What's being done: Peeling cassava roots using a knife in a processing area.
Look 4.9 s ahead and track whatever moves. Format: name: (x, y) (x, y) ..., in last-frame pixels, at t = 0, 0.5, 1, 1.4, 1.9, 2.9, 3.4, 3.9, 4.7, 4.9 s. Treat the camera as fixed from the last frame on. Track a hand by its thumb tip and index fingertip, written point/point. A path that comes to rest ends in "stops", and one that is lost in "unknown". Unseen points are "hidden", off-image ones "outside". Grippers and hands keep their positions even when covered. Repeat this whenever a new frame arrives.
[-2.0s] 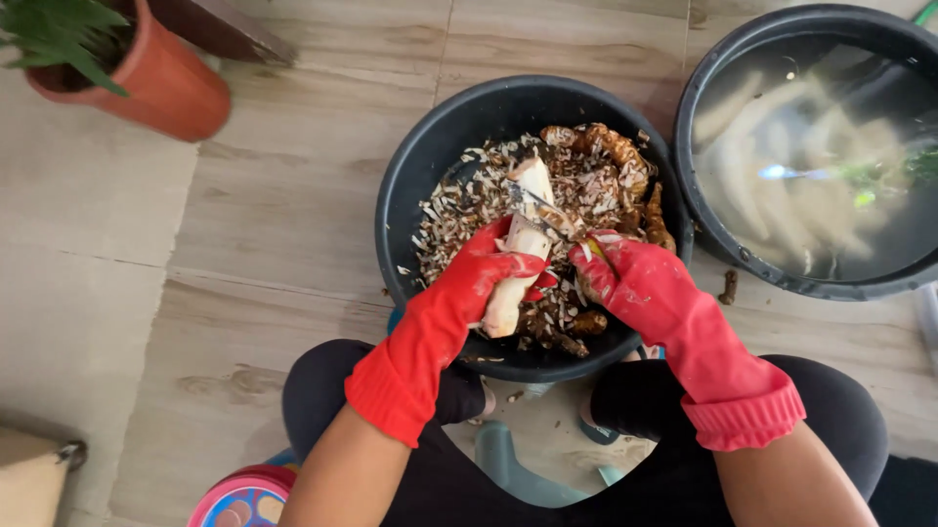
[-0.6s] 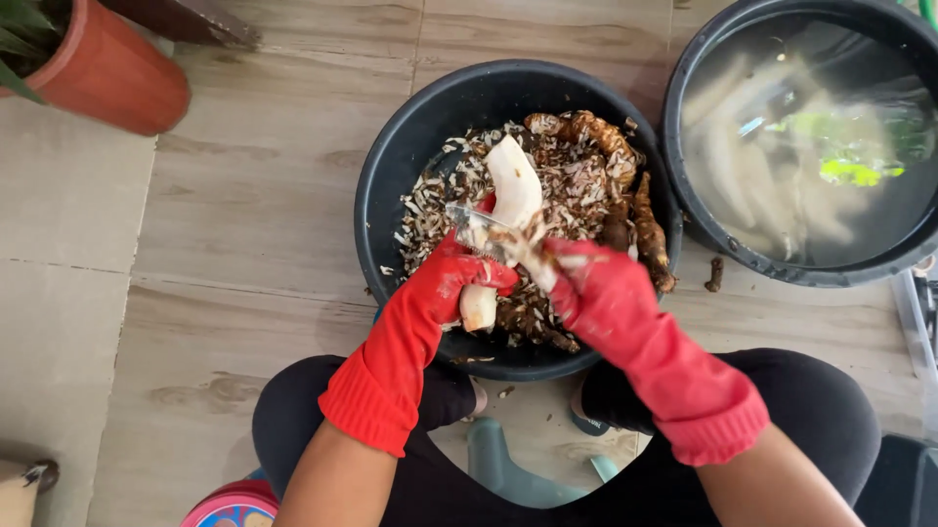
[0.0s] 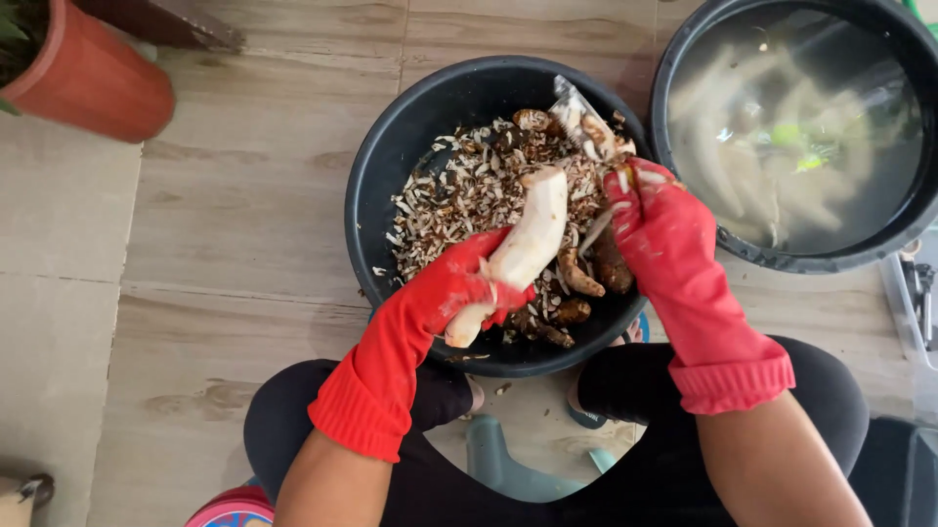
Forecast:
peeled white cassava root: (517, 259) (493, 236) (483, 214) (506, 224) (503, 210) (508, 225) (486, 218) (500, 213) (477, 192) (489, 195)
yellow-handled knife: (604, 149) (551, 215) (535, 232) (542, 204) (528, 233) (529, 203) (539, 200) (590, 168) (523, 249) (528, 231)
left hand: (524, 295)/(535, 260) (522, 260)/(507, 238) (504, 256)/(459, 216) (519, 270)/(487, 211) (511, 269)/(466, 219) (527, 267)/(482, 224) (489, 223)/(463, 225) (498, 253)/(472, 217) (486, 261)/(463, 187) (498, 265)/(480, 190)
right hand: (578, 228)/(587, 205) (564, 238)/(572, 219) (560, 262)/(566, 247) (580, 240)/(578, 210) (544, 262)/(554, 250) (542, 243)/(551, 219) (560, 220)/(562, 228) (589, 203)/(604, 205) (548, 273)/(552, 257) (545, 261)/(548, 244)

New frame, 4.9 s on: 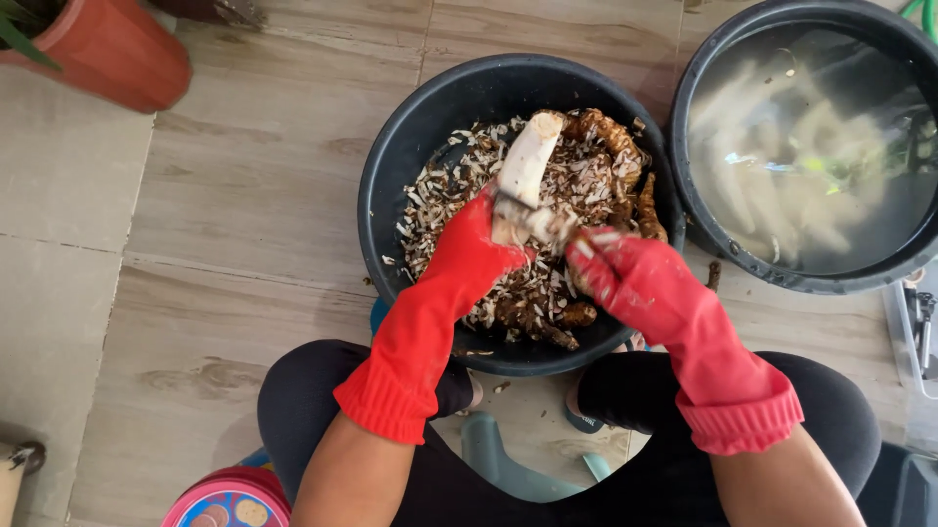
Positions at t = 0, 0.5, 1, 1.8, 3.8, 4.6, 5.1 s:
peeled white cassava root: (517, 187) (512, 187) (522, 195) (503, 251) (522, 246) (530, 247) (520, 246)
yellow-handled knife: (551, 227) (542, 240) (620, 176) (574, 216) (586, 169) (548, 205) (565, 186)
left hand: (522, 258)/(507, 181) (517, 252)/(499, 181) (537, 249)/(527, 184) (533, 226)/(530, 216) (507, 203)/(550, 246) (527, 222)/(524, 193) (543, 240)/(531, 209)
right hand: (566, 258)/(569, 242) (562, 265)/(563, 250) (620, 209)/(591, 236) (581, 232)/(568, 267) (615, 207)/(624, 210) (563, 234)/(568, 219) (568, 215)/(575, 205)

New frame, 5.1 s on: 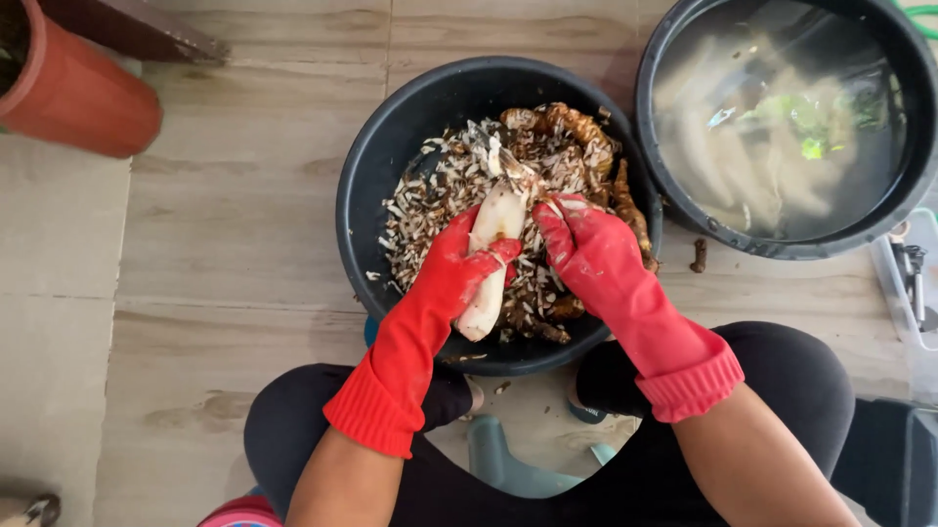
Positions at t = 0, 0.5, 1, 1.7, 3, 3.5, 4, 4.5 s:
peeled white cassava root: (492, 252) (498, 234) (487, 238) (450, 214) (454, 209) (473, 223) (482, 227) (501, 217)
yellow-handled knife: (531, 186) (535, 168) (540, 166) (511, 245) (519, 245) (552, 177) (527, 216) (570, 169)
left hand: (514, 243)/(500, 213) (514, 253)/(504, 208) (510, 251)/(498, 207) (468, 241)/(427, 148) (477, 240)/(445, 152) (490, 249)/(464, 173) (503, 255)/(478, 187) (499, 259)/(488, 197)
right hand: (537, 215)/(544, 204) (551, 223)/(561, 225) (549, 204)/(548, 245) (539, 269)/(541, 280) (545, 261)/(547, 264) (550, 221)/(557, 234) (545, 242)/(556, 226) (572, 212)/(583, 199)

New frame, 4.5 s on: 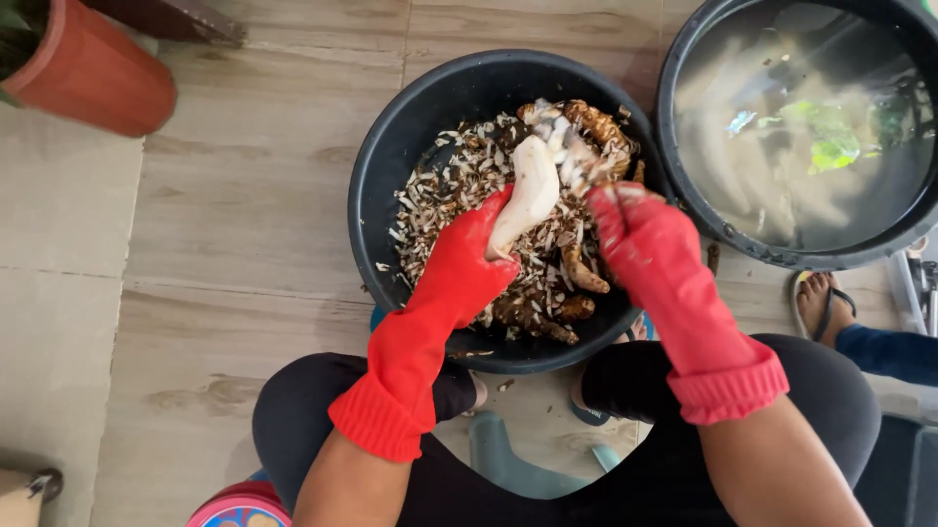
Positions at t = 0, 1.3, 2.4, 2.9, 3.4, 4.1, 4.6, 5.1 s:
peeled white cassava root: (519, 212) (193, 270) (667, 200) hidden hidden hidden hidden hidden
yellow-handled knife: (589, 167) hidden (852, 113) (829, 102) (767, 120) (721, 129) (596, 168) (556, 194)
large brown unpeeled cassava root: hidden hidden hidden hidden hidden (508, 240) (458, 189) (436, 197)
left hand: (515, 255)/(506, 192) (182, 284)/(208, 239) (688, 195)/(676, 180) (705, 234)/(689, 221) (552, 267)/(548, 268) (523, 231)/(522, 220) (425, 119)/(449, 141) (347, 128)/(401, 131)
right hand: (589, 210)/(600, 198) (574, 256)/(584, 237) (853, 164)/(800, 146) (821, 137)/(798, 130) (817, 211)/(791, 201) (731, 154)/(703, 144) (621, 214)/(612, 194) (560, 213)/(555, 222)

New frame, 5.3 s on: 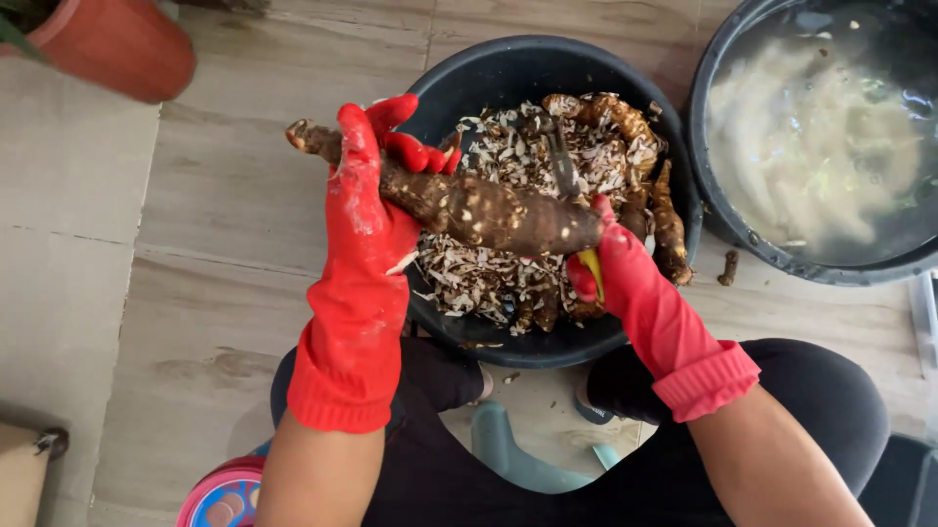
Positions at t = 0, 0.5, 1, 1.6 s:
yellow-handled knife: (570, 198) (599, 160) (602, 227) (557, 250)
large brown unpeeled cassava root: (457, 202) (470, 168) (510, 210) (512, 205)
left hand: (343, 113)/(409, 102) (503, 190)/(476, 149) (512, 236)/(498, 190) (527, 156)/(501, 140)
right hand: (602, 208)/(576, 218) (593, 203)/(577, 208) (591, 235)/(569, 235) (558, 235)/(535, 264)

